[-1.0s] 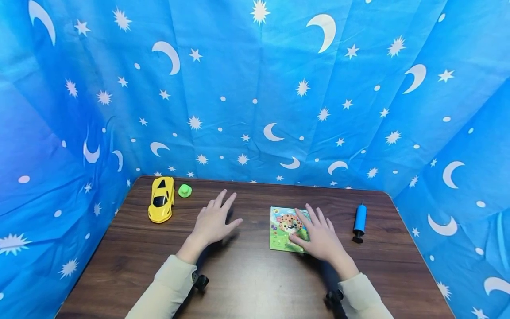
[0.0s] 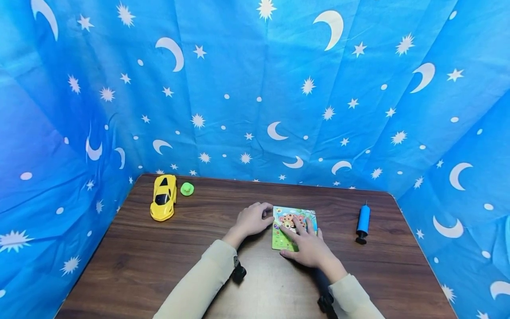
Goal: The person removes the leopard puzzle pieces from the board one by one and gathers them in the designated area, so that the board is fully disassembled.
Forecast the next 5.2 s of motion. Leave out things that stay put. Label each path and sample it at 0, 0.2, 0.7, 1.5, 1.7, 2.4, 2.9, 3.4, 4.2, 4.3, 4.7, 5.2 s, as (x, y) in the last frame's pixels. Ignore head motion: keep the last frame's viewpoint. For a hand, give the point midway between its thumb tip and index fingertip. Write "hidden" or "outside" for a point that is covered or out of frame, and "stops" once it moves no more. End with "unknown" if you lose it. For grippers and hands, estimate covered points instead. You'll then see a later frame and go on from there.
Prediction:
blue and orange corner puzzle piece: (280, 213) (280, 213) (280, 213) (282, 213) (281, 213) (258, 210) (228, 206) (219, 209) stops
left hand: (277, 212) (281, 212) (283, 214) (284, 213) (284, 212) (259, 207) (228, 203) (219, 206) (223, 204) (226, 203) (244, 204) (271, 213)

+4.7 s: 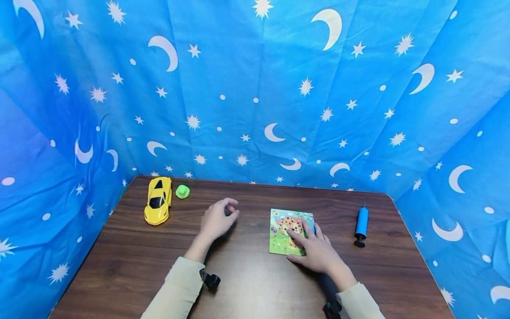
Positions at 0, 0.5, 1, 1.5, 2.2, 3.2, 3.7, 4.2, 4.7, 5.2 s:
left hand: (241, 207) (269, 216) (284, 219) (287, 221) (288, 221) stops

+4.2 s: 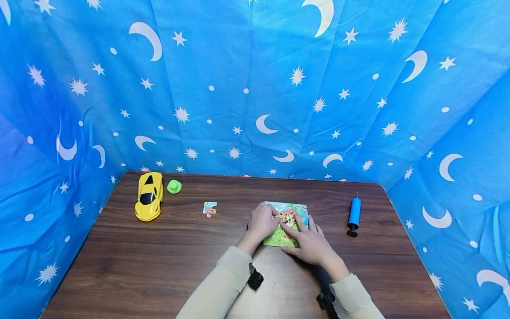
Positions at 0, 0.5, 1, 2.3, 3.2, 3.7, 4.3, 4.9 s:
orange spotted edge puzzle piece: (286, 210) (287, 212) (287, 214) (228, 207) stops
left hand: (282, 217) (286, 216) (285, 214) (224, 204) (230, 207) (233, 208) (272, 212) (291, 214)

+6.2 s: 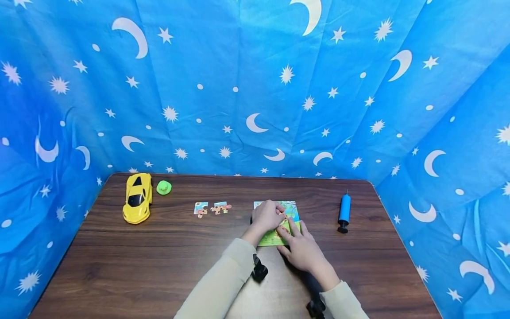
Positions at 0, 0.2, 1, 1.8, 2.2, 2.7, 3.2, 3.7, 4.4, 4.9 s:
blue and green corner puzzle piece: (291, 208) (291, 208) (291, 209) (253, 204) (240, 207) stops
left hand: (289, 212) (289, 212) (289, 210) (254, 205) (242, 206) (241, 207) (242, 206) (254, 213) (265, 219) (265, 219)

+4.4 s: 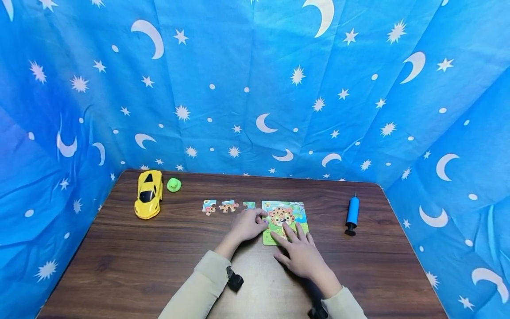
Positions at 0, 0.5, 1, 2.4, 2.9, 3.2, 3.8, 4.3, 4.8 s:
light green edge puzzle piece: (271, 222) (271, 222) (271, 222) (271, 220) (271, 220) (269, 215) (225, 220) (206, 226) (206, 225)
left hand: (272, 219) (272, 219) (272, 219) (272, 215) (271, 213) (266, 205) (222, 213) (205, 218) (205, 217)

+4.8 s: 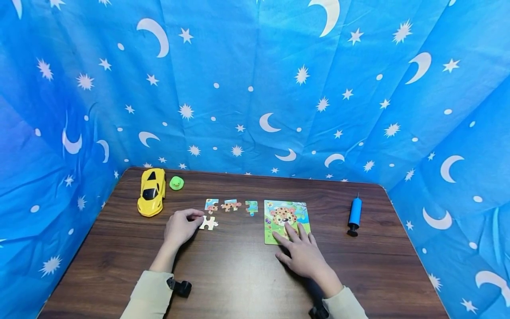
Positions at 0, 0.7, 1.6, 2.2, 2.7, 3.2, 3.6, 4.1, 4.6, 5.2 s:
leopard face center puzzle piece: (286, 220) (286, 220) (286, 220) (286, 220) (288, 221) (287, 221) (288, 220) (289, 219) (287, 219) (254, 221)
left hand: (207, 215) (219, 211) (278, 218) (288, 219) (288, 219) (288, 219) (288, 219) (290, 218) (287, 216) (255, 216)

